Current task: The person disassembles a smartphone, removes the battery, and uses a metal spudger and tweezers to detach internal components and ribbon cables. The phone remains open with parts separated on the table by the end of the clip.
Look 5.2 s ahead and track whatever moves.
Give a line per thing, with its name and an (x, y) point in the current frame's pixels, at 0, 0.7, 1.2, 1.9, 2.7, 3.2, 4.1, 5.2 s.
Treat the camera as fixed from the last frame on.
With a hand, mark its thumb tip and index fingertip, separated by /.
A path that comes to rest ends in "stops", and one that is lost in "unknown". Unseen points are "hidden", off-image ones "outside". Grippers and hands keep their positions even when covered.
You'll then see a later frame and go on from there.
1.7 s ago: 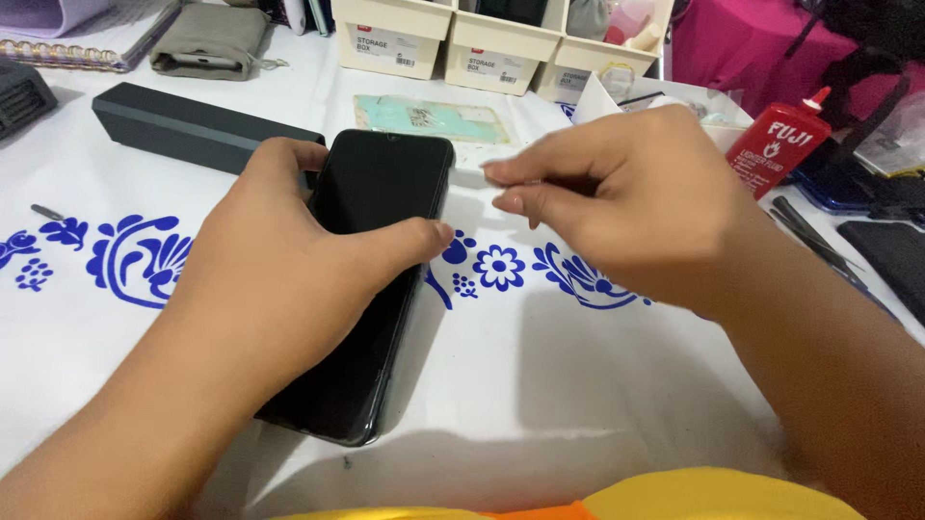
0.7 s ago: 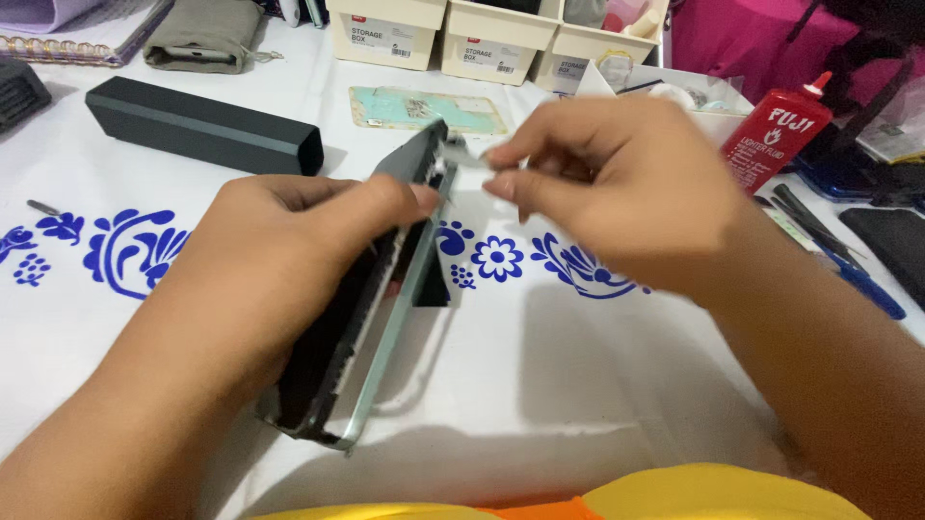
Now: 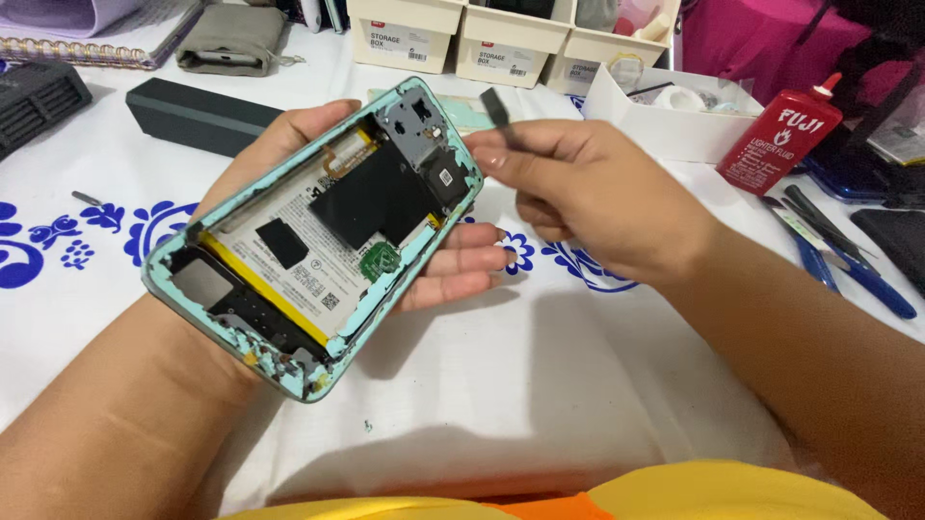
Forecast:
smartphone body with screen and battery: (318, 234) (445, 250) (444, 246) (366, 237) (385, 241) (403, 254) (367, 249) (301, 80)
teal phone midframe: (330, 243) (470, 256) (507, 249) (519, 241) (520, 247) (557, 257) (589, 275) (581, 293)
flat metal spudger: (509, 133) (544, 177) (560, 182) (583, 178) (584, 140) (594, 115) (569, 164) (549, 177)
left hand: (345, 113)/(460, 167) (472, 148)/(488, 164) (458, 148)/(478, 160) (332, 105)/(404, 121) (344, 102)/(409, 117) (360, 138)/(419, 150) (321, 135)/(412, 159) outside/(391, 35)
right hand: (494, 160)/(460, 158) (536, 78)/(488, 161) (556, 107)/(539, 160) (553, 115)/(549, 138) (517, 153)/(515, 125) (524, 164)/(518, 146) (548, 204)/(545, 186) (516, 230)/(532, 203)

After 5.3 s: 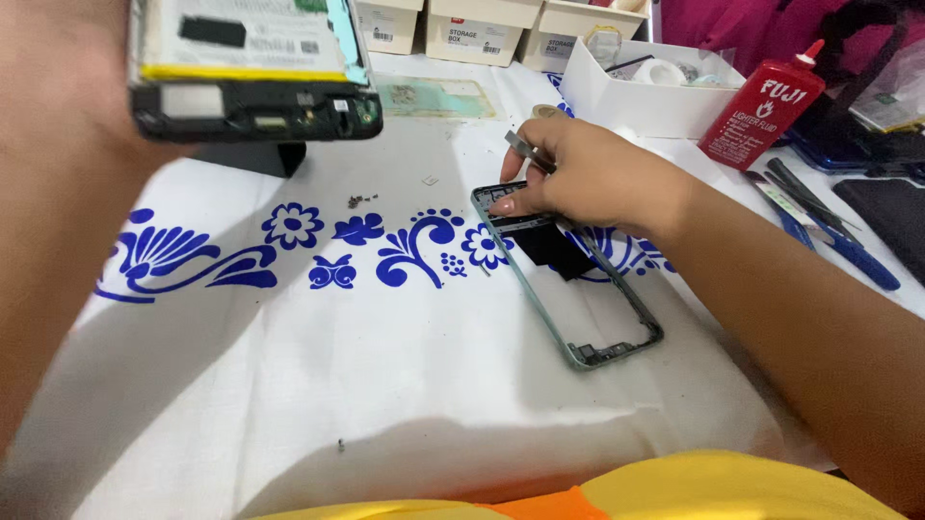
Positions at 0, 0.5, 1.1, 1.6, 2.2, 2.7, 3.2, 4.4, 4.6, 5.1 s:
smartphone body with screen and battery: (249, 43) (241, 59) (272, 68) (303, 92) (304, 108) (308, 108) (313, 109) (268, 66) (274, 68) (278, 74)
flat metal spudger: (532, 155) (482, 120) (466, 89) (528, 40) (554, 42) (566, 42) (553, 82) (395, 76) (394, 71) (385, 71)
small white square piece: (429, 181) (429, 181) (402, 118) (432, 25) (411, 26) (400, 18) (414, 35) hidden hidden hidden
left hand: outside outside outside outside outside outside/(328, 7) outside outside outside outside
right hand: (498, 211)/(514, 181) (459, 180)/(452, 164) (416, 108)/(404, 101) (477, 42)/(440, 24) (464, 66)/(455, 27) (475, 47)/(467, 24) (497, 41)/(454, 53) (387, 114)/(374, 107) (386, 108)/(365, 98) (386, 112)/(376, 104)

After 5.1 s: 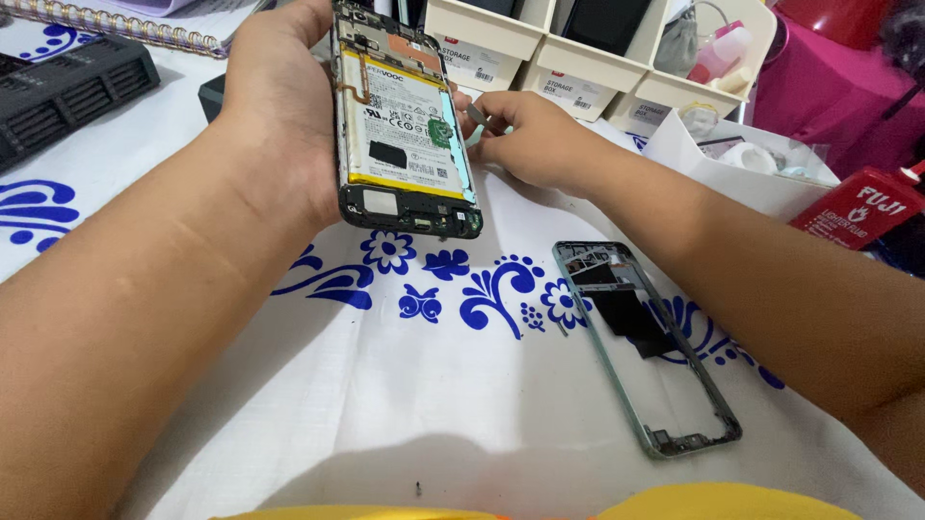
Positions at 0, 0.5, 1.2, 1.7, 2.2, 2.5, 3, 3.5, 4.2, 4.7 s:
smartphone body with screen and battery: (403, 118) (402, 119) (401, 127) (416, 148) (505, 185) (511, 195) (520, 211) (531, 198) (552, 202) (540, 215)
flat metal spudger: (481, 118) (503, 128) (504, 154) (547, 131) (633, 196) (632, 203) (641, 198) (640, 192) (637, 193) (645, 164)
left hand: (333, 4)/(432, 42) (332, 4)/(427, 30) (337, 16)/(426, 48) (355, 22)/(443, 59) (449, 46)/(570, 96) (498, 83)/(569, 122) (510, 215)/(515, 205) (507, 154)/(527, 153) (536, 190)/(588, 102) (541, 169)/(589, 151)
right hand: (475, 155)/(465, 147) (492, 149)/(484, 123) (515, 177)/(472, 155) (522, 158)/(495, 121) (577, 192)/(577, 193) (580, 205)/(583, 202) (590, 202)/(586, 200) (594, 195)/(589, 194) (597, 190)/(587, 196) (587, 197)/(612, 186)

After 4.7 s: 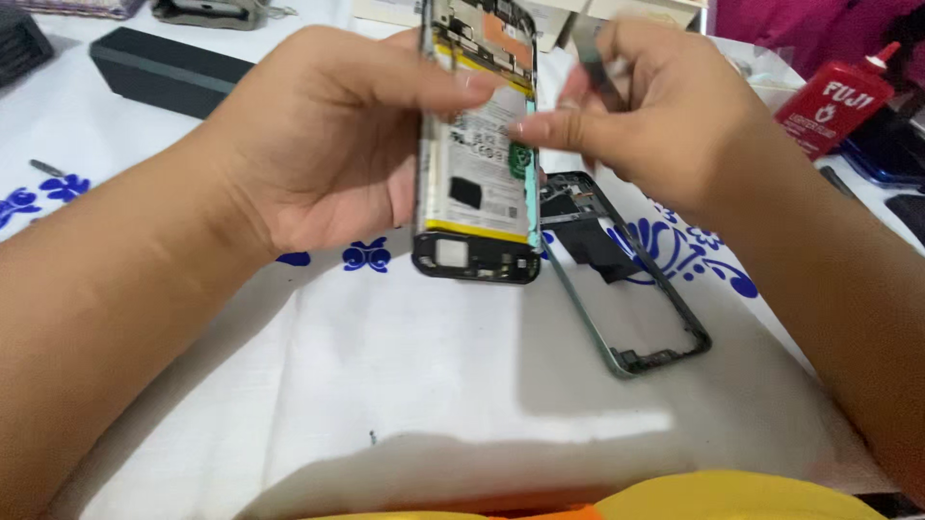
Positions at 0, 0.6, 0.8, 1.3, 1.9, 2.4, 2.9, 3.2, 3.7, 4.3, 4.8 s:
smartphone body with screen and battery: (480, 142) (503, 179) (511, 186) (517, 200) (514, 183) (523, 189) (521, 183) (506, 184) (467, 213) (459, 297) (459, 298)
flat metal spudger: (600, 79) (529, 77) (524, 88) (526, 114) (536, 90) (531, 106) (538, 88) (532, 99) (528, 89) (520, 158) (536, 188)
left hand: (470, 83)/(528, 62) (501, 125)/(533, 113) (507, 135)/(538, 118) (513, 147)/(547, 132) (500, 145)/(540, 125) (508, 158)/(545, 129) (502, 158)/(540, 112) (490, 157)/(529, 113) (473, 164)/(502, 134) (451, 271)/(422, 241) (445, 264)/(404, 227)
right hand: (541, 124)/(568, 110) (563, 81)/(564, 73) (564, 91)/(565, 86) (551, 104)/(559, 98) (574, 91)/(575, 90) (553, 109)/(559, 106) (557, 95)/(562, 95) (552, 106)/(553, 102) (550, 97)/(550, 97) (497, 188)/(484, 167) (521, 202)/(523, 185)

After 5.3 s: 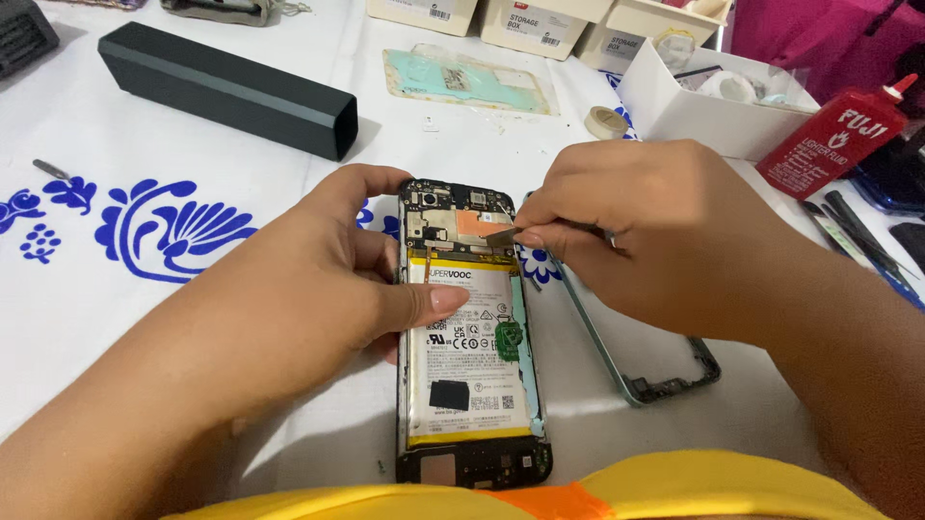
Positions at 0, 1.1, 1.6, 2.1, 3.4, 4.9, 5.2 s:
smartphone body with screen and battery: (467, 329) (466, 310) (471, 310) (472, 312) (480, 319) stops
flat metal spudger: (556, 228) (518, 203) (518, 196) (514, 208) (519, 208) (531, 181) (530, 188)
left hand: (456, 302)/(429, 206) (445, 284)/(409, 222) (452, 285)/(423, 220) (457, 286)/(422, 213) (466, 288)/(439, 209) (464, 290)/(433, 214) (467, 295)/(437, 210)
right hand: (539, 245)/(537, 231) (538, 216)/(538, 202) (535, 200)/(530, 191) (533, 210)/(535, 198) (549, 202)/(551, 202) (555, 186)/(556, 185) (558, 194)/(552, 202)

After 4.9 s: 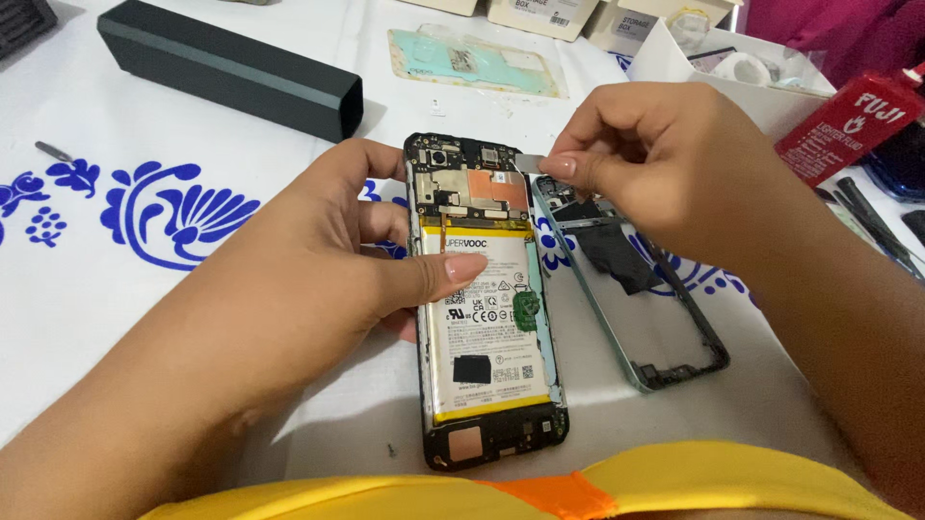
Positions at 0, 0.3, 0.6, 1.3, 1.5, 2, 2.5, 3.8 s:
smartphone body with screen and battery: (483, 298) (487, 296) (487, 292) (476, 285) (481, 285) (478, 291) (473, 289) (477, 399)
flat metal spudger: (538, 165) (536, 171) (580, 117) (595, 129) (606, 128) (592, 145) (596, 135) hidden
left hand: (470, 271)/(439, 195) (472, 276)/(444, 192) (474, 270)/(446, 183) (460, 256)/(433, 190) (461, 259)/(437, 193) (465, 257)/(417, 198) (454, 254)/(406, 205) (844, 2)/(890, 132)
right hand: (561, 170)/(562, 169) (564, 178)/(558, 186) (579, 115)/(566, 133) (553, 153)/(553, 161) (563, 145)/(560, 154) (545, 166)/(548, 185) (550, 166)/(551, 174) outside

